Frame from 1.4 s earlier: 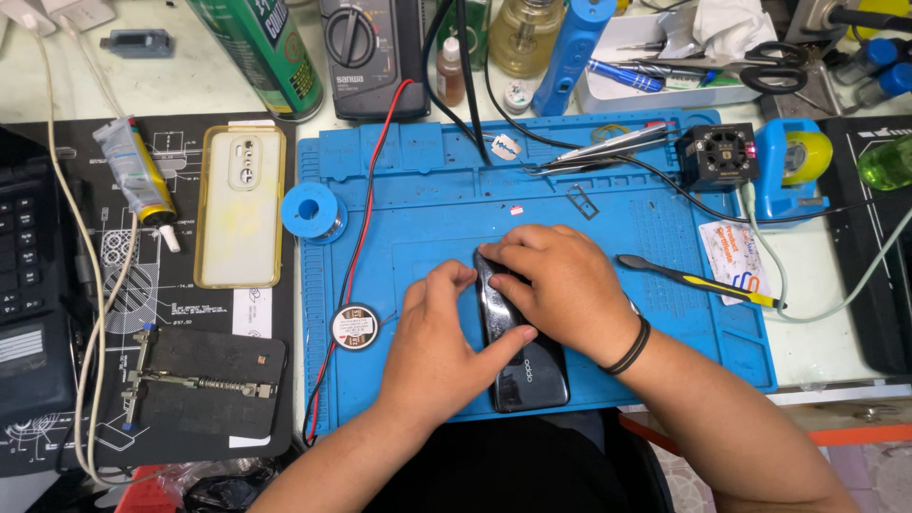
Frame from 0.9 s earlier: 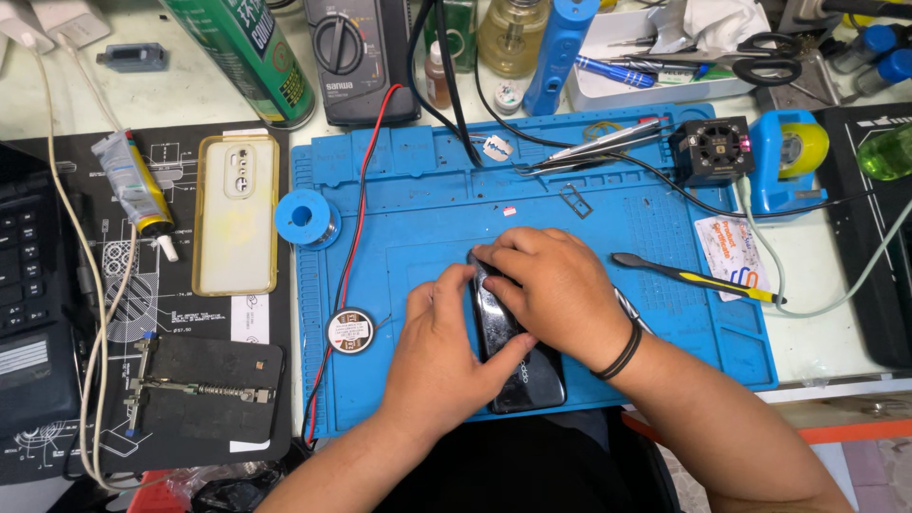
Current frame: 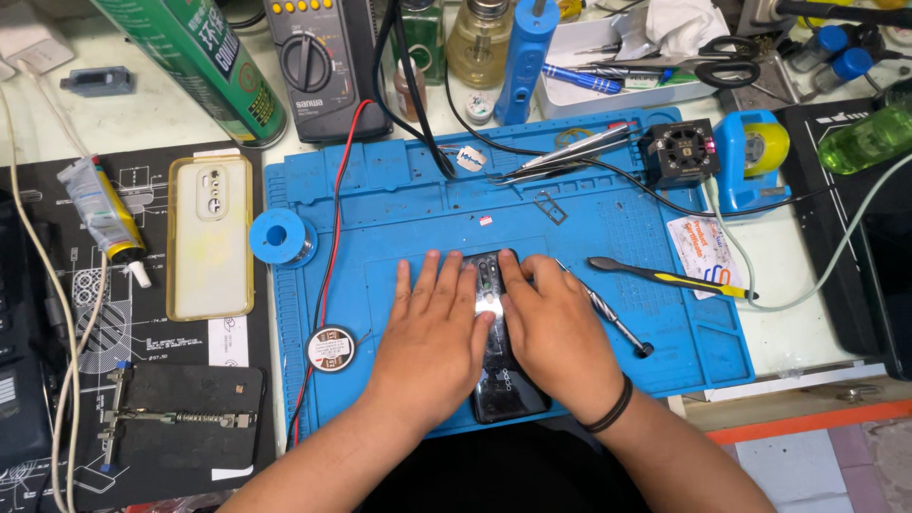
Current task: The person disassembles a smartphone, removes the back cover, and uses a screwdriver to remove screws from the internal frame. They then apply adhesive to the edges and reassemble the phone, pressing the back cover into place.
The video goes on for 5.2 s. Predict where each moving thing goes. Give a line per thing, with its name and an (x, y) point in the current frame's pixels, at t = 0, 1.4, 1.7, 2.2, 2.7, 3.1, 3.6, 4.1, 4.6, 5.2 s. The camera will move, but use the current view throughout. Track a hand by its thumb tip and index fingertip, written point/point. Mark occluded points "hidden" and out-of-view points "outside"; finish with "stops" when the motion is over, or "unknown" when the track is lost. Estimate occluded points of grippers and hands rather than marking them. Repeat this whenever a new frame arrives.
black Oppo smartphone: (502, 336) (497, 337) (484, 325) (427, 350) (442, 370) (453, 377) (465, 380) stops
left hand: (488, 319)/(466, 266) (508, 436)/(483, 382) (478, 399)/(458, 353) (428, 335)/(438, 296) (440, 358)/(437, 320) (454, 364)/(446, 323) (465, 368)/(449, 324) (415, 344)/(455, 317) (418, 344)/(455, 325) (419, 347)/(455, 326)
right hand: (505, 304)/(499, 258) (504, 387)/(536, 316) (491, 376)/(498, 359) (479, 399)/(491, 341) (498, 404)/(498, 352) (509, 410)/(512, 362) (522, 407)/(526, 362) stops

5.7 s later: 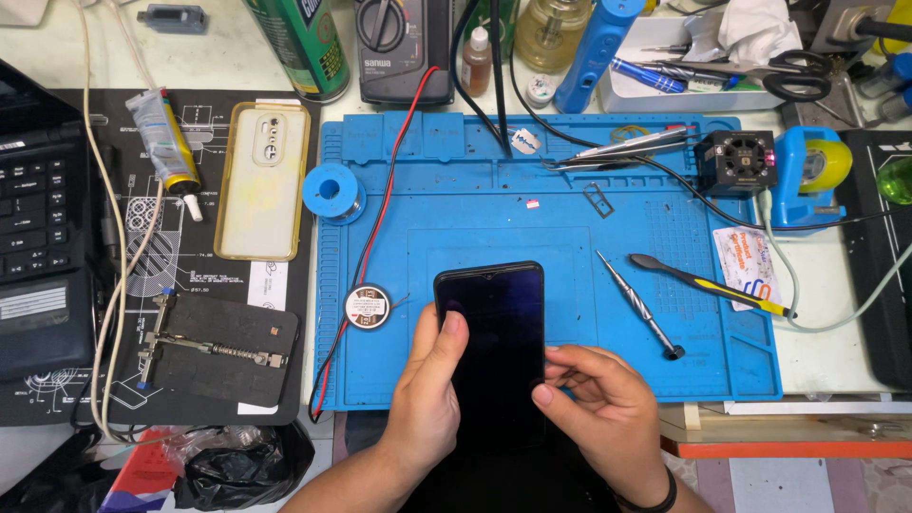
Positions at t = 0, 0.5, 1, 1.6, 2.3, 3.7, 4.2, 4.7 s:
black Oppo smartphone: (492, 358) (492, 358) (491, 356) (491, 356) (503, 365) (505, 357) (519, 310) (540, 336)
left hand: (451, 317)/(487, 305) (451, 315)/(487, 301) (452, 315)/(489, 300) (451, 314)/(487, 297) (465, 326)/(499, 308) (485, 329)/(503, 304) (500, 332)/(508, 291) (509, 363)/(509, 315)
right hand: (541, 393)/(550, 350) (541, 393)/(549, 350) (541, 391)/(548, 350) (540, 390)/(548, 349) (543, 366)/(546, 330) (534, 377)/(532, 330) (556, 317)/(552, 277) (561, 359)/(582, 315)

